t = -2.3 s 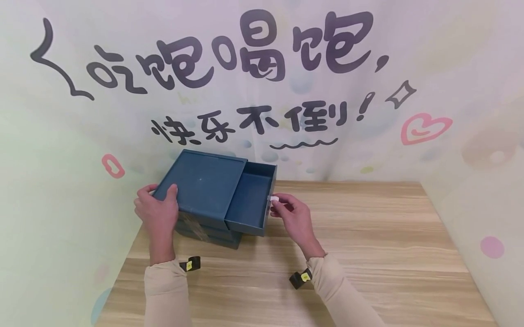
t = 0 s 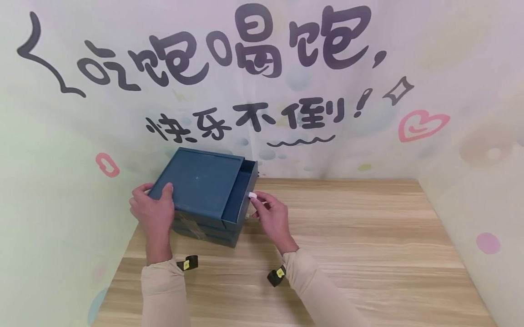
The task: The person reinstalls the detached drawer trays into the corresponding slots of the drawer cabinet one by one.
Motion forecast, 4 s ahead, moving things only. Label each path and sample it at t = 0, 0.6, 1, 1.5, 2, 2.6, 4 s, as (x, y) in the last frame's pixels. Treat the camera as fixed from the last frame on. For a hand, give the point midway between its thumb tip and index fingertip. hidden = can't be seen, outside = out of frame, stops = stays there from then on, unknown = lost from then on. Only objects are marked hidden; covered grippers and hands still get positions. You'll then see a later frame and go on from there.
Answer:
right hand: (252, 196) (248, 196) (245, 196) (242, 196) (241, 195) (238, 195) (252, 190)

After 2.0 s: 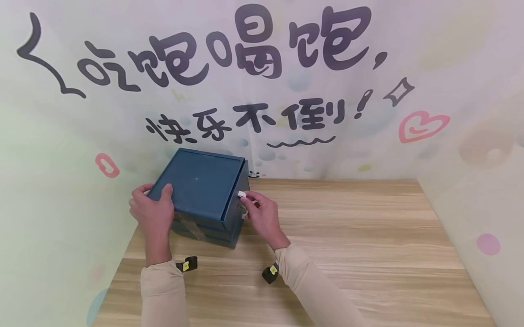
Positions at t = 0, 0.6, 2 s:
right hand: (241, 196) (238, 196) (252, 191)

